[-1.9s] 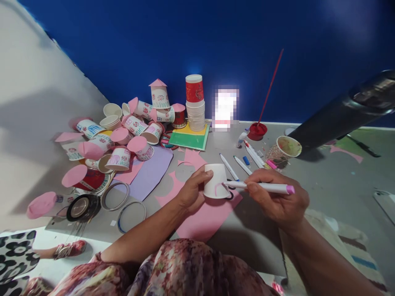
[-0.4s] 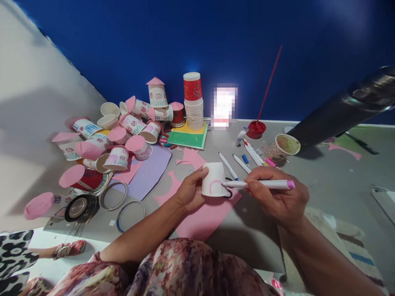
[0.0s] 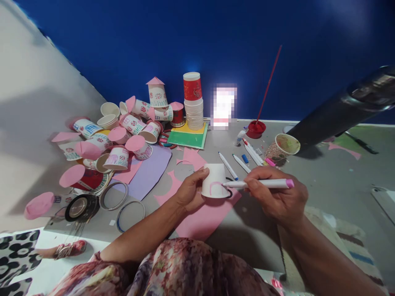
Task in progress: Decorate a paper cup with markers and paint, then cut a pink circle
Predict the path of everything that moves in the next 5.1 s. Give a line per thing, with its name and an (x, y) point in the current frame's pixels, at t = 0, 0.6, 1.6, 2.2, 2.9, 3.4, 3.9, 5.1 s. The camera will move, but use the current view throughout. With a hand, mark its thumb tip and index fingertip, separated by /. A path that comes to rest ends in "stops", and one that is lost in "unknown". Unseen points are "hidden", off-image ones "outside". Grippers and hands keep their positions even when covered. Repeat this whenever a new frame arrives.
white marker with pink end: (259, 183) (259, 184) (258, 184) (256, 186) (255, 185) (252, 190) (248, 191) (250, 187)
right hand: (247, 178)/(246, 187) (248, 178)/(246, 186) (247, 179)/(247, 189) (244, 181)/(244, 190) (243, 180)/(243, 190) (241, 186)/(239, 194) (236, 186)/(235, 193) (238, 183)/(237, 189)

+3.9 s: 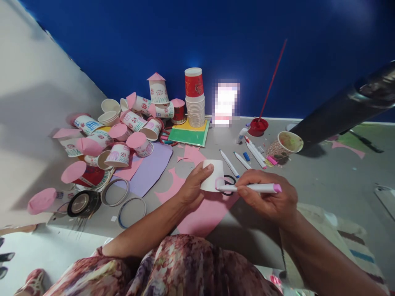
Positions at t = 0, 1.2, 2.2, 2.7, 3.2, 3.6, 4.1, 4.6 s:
white marker with pink end: (249, 188) (252, 184) (253, 186) (257, 183) (255, 187) (253, 189) (250, 189) (249, 187)
right hand: (238, 183)/(236, 191) (240, 181)/(238, 187) (242, 182)/(241, 190) (246, 180)/(244, 188) (244, 181)/(243, 191) (243, 183)/(241, 191) (238, 185)/(237, 193) (238, 184)/(237, 191)

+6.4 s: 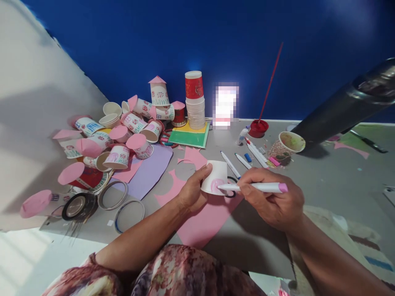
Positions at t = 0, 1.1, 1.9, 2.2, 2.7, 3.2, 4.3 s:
white paper cup with pink drawing: (215, 178) (220, 173) (223, 168) (223, 166) (221, 165) (213, 160) (211, 160)
white marker with pink end: (253, 187) (254, 161) (239, 155) (245, 151) (244, 156) (242, 156) (238, 168)
left hand: (212, 163)/(221, 168) (219, 185)/(224, 160) (225, 190)/(219, 148) (223, 182)/(220, 152) (221, 180)/(212, 153) (219, 175)/(205, 149) (216, 173)/(203, 148)
right hand: (240, 183)/(239, 191) (240, 166)/(242, 153) (227, 185)/(230, 151) (235, 177)/(236, 146) (244, 161)/(234, 153) (242, 167)/(234, 156) (237, 168)/(232, 161)

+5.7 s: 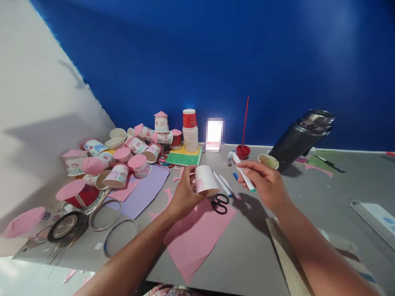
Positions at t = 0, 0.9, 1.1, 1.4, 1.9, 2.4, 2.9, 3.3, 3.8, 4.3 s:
white paper cup with pink drawing: (206, 180) (204, 202) (207, 202) (206, 199) (202, 197) (203, 199) (204, 202) stops
white marker with pink end: (230, 186) (230, 186) (230, 186) (227, 184) (230, 176) (233, 193) (228, 194) stops
white marker with teal end: (244, 177) (236, 176) (235, 176) (234, 176) (231, 177) (227, 178) stops
left hand: (215, 191)/(201, 169) (214, 222)/(209, 186) (216, 218)/(211, 188) (211, 216)/(205, 185) (207, 215)/(203, 182) (209, 216)/(206, 185) (210, 219)/(207, 187) stops
right hand: (243, 169)/(236, 166) (243, 183)/(231, 183) (238, 182)/(234, 181) (236, 189)/(230, 183) (234, 192)/(224, 172) (225, 191)/(223, 192) (221, 192)/(221, 194) stops

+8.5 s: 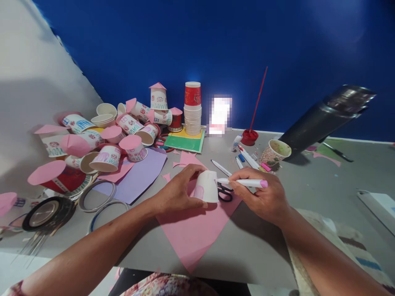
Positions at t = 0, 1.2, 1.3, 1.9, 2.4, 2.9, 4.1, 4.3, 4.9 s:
white paper cup with pink drawing: (206, 187) (206, 188) (206, 188) (206, 188) (206, 188) (206, 190) (206, 189) (206, 189) (214, 178)
left hand: (208, 207)/(208, 174) (209, 208)/(208, 173) (209, 207)/(208, 173) (210, 208)/(209, 174) (210, 208)/(208, 175) (210, 210)/(209, 176) (210, 209)/(209, 177) (209, 208)/(208, 176) (209, 195)/(203, 169)
right hand: (232, 179)/(230, 186) (230, 181)/(229, 187) (231, 180)/(230, 186) (233, 178)/(231, 183) (232, 179)/(230, 184) (229, 182)/(227, 187) (230, 182)/(228, 188) (232, 181)/(230, 186) (231, 174)/(231, 174)

